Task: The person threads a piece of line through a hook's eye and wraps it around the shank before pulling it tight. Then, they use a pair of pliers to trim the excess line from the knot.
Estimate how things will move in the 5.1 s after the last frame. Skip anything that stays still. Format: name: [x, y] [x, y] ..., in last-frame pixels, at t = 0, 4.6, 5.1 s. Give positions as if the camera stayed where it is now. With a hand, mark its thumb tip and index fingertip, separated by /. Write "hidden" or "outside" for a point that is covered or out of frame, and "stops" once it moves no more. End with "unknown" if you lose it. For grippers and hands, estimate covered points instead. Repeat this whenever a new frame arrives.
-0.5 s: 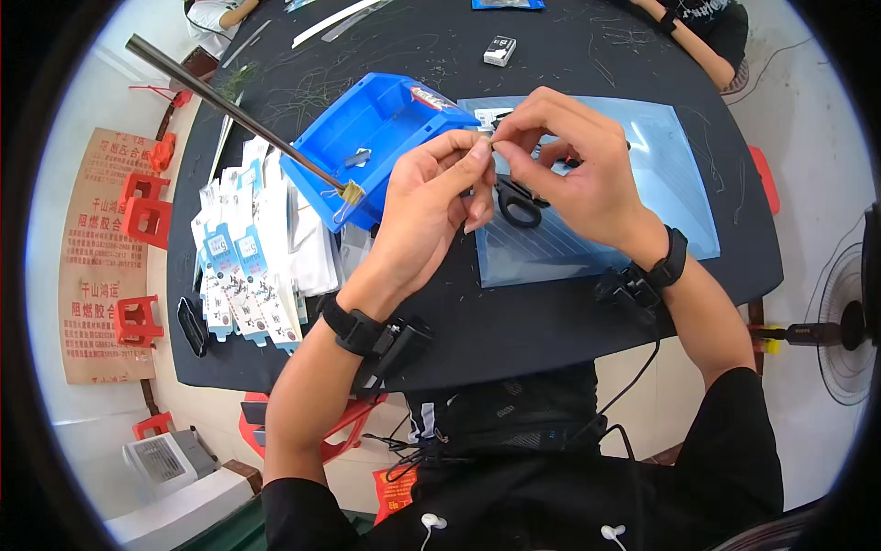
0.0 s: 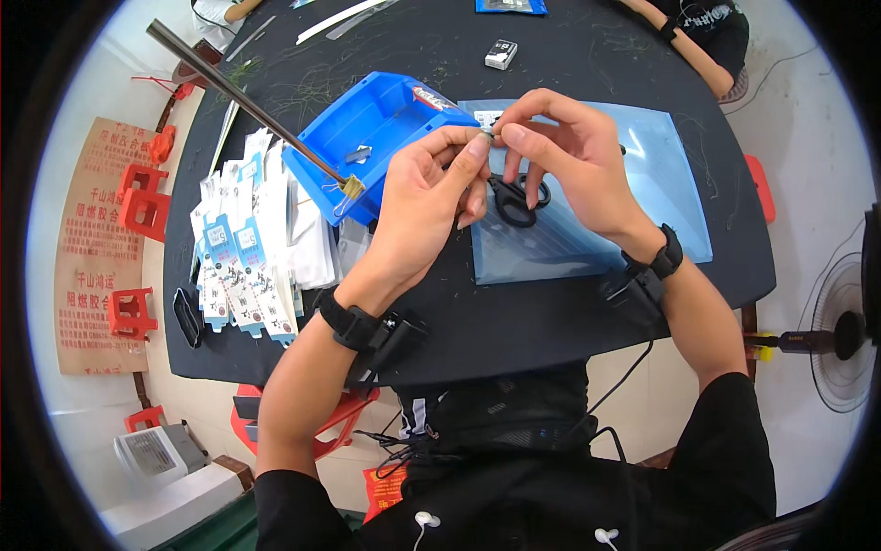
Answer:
right hand: [508, 139]/[497, 134] [379, 326]/[370, 312] [341, 344]/[334, 326]

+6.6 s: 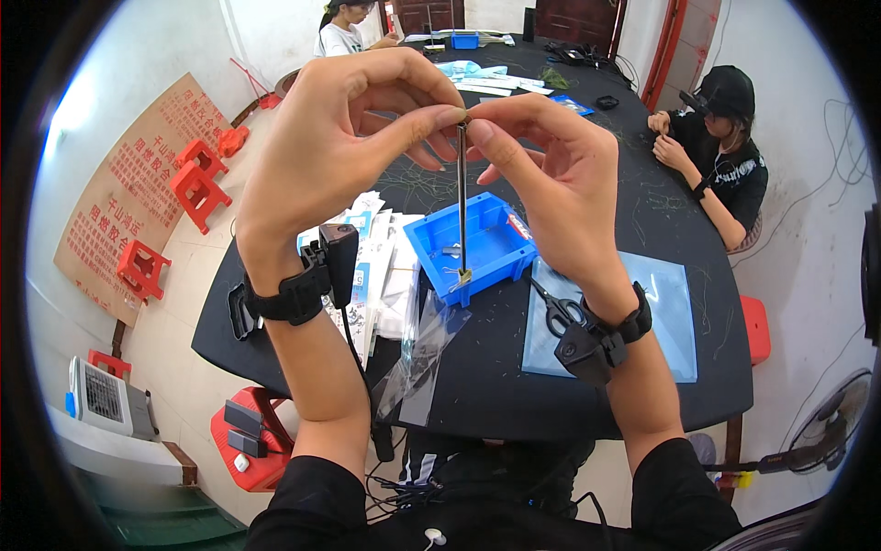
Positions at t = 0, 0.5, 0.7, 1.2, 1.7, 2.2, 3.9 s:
fishing hook with thin green line: [465, 117] [463, 117] [467, 114] [483, 107] [484, 108] [477, 115] [476, 120]
left hand: [453, 118]/[452, 104] [451, 113]/[448, 101] [452, 102]/[454, 98] [477, 102]/[471, 93] [468, 113]/[463, 107] [465, 115]/[456, 111] [462, 127]/[452, 121]
right hand: [474, 130]/[466, 119] [473, 129]/[465, 125] [469, 131]/[465, 117] [489, 124]/[499, 103] [494, 128]/[500, 109] [503, 129]/[494, 109] [490, 136]/[491, 114]

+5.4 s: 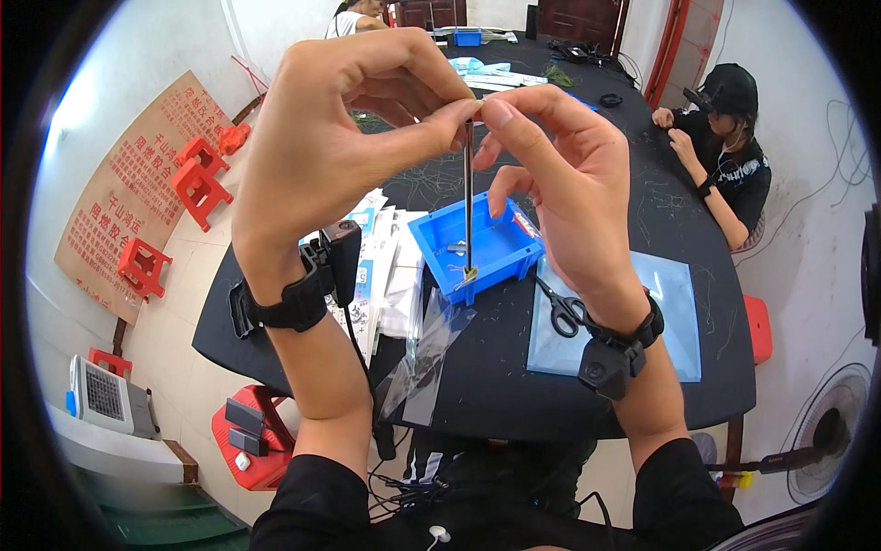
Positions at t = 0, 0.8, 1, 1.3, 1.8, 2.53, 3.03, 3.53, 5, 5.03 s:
fishing hook with thin green line: [480, 105] [483, 100] [478, 97] [466, 113] [465, 113] [459, 115] [459, 114] hidden hidden hidden
left hand: [459, 117]/[458, 106] [481, 87]/[461, 118] [468, 76]/[447, 112] [460, 87]/[441, 121] [460, 92]/[438, 123] [455, 104]/[427, 138] [461, 134]/[463, 149] [455, 166]/[445, 180] [482, 154]/[452, 180] [481, 155]/[450, 180]
right hand: [493, 111]/[478, 107] [489, 121]/[490, 112] [496, 119]/[497, 107] [480, 134]/[479, 110] [478, 139]/[476, 111] [477, 143]/[475, 105] [499, 130]/[503, 102] [407, 349]/[411, 337] [392, 361]/[398, 334] [396, 362]/[399, 337]

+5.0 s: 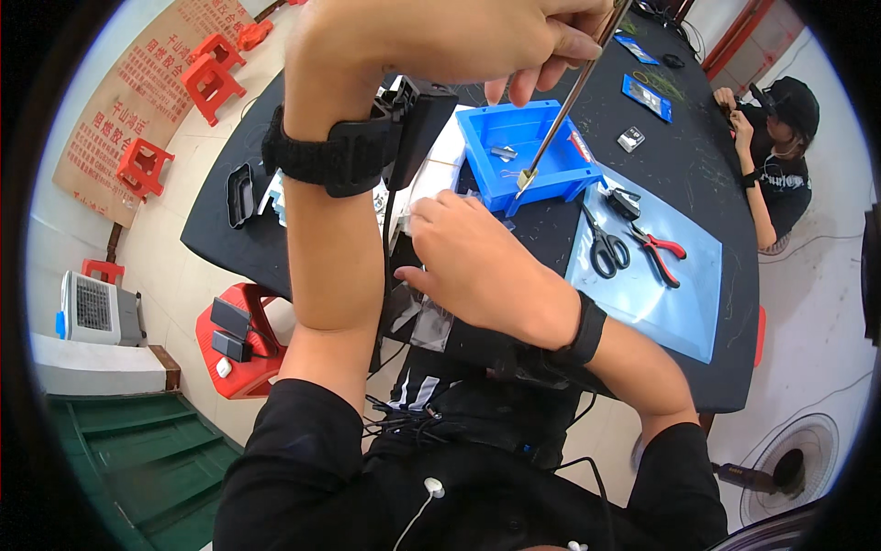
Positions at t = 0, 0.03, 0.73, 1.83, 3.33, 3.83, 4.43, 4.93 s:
clear plastic sleeve: [424, 275] [424, 275] [441, 277] [683, 50] [689, 1] [688, 20] [681, 15] [665, 2]
metal rod with brass base: [569, 94] [569, 94] [569, 94] [569, 94] [569, 94] [569, 94] [595, 103] [616, 95]
left hand: [614, 39]/[567, 54] [614, 39]/[566, 54] [573, 45]/[537, 56] [538, 46]/[533, 60] [559, 61]/[553, 72] [566, 69]/[562, 82] [572, 75]/[566, 89] [573, 76]/[569, 89]
right hand: [412, 267]/[424, 236] [416, 269]/[425, 240] [442, 186]/[431, 178] [768, 40]/[745, 29] [667, 16]/outside [668, 13]/[695, 10] [660, 6]/outside [640, 33]/outside

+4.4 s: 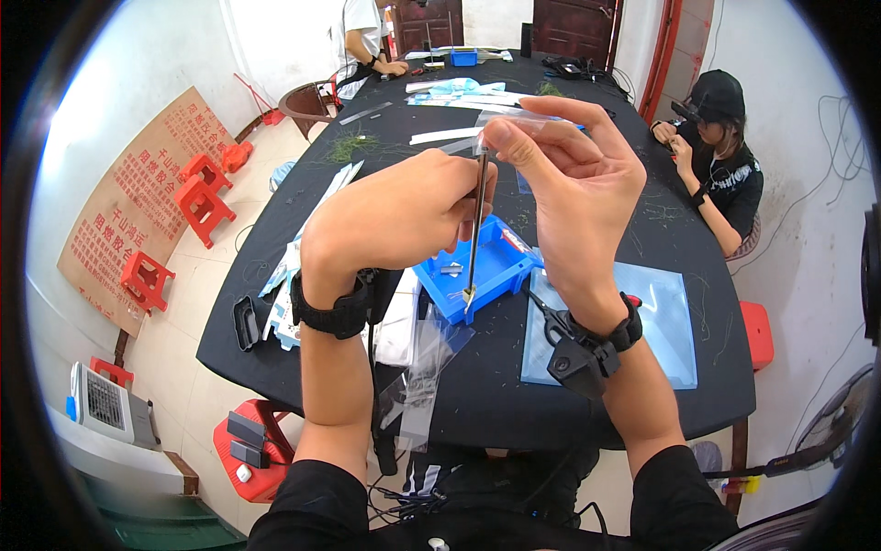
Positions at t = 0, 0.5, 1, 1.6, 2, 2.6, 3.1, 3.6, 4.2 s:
clear plastic sleeve: [507, 131] [485, 133] [487, 130] [505, 136] [509, 134] [500, 129] [478, 146] [464, 170] [460, 204]
left hand: [463, 202]/[464, 214] [465, 202]/[468, 211] [481, 213]/[474, 219] [434, 190]/[450, 171] [346, 172]/[383, 144] [394, 164]/[400, 143] [383, 131]/[385, 124] [375, 102]/[388, 114] [443, 158]/[444, 152]
right hand: [496, 128]/[522, 100] [483, 162]/[488, 103] [486, 172]/[485, 108] [483, 168]/[492, 107] [483, 174]/[495, 105] [473, 183]/[496, 93] [464, 200]/[489, 84] [456, 260]/[425, 192] [461, 290]/[446, 276]

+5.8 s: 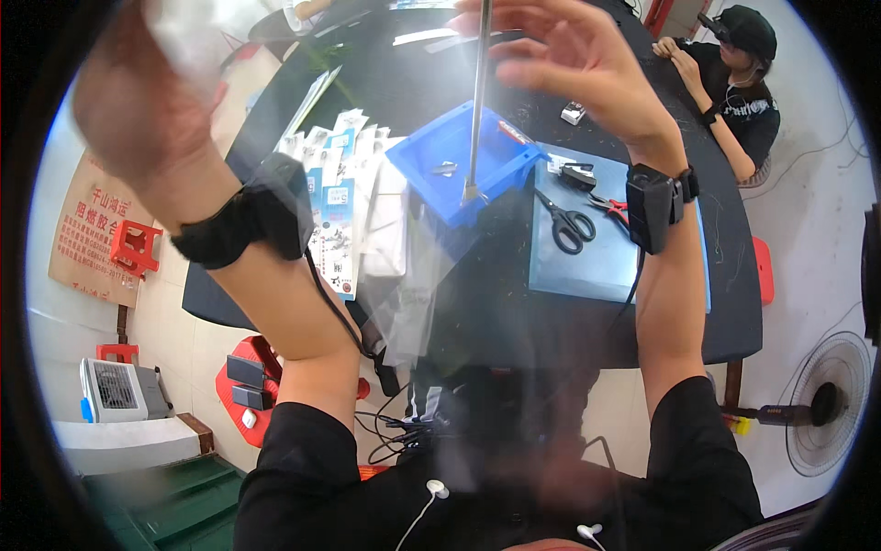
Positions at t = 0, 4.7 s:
right hand: [485, 84]/[453, 3] [703, 349]/[721, 325]

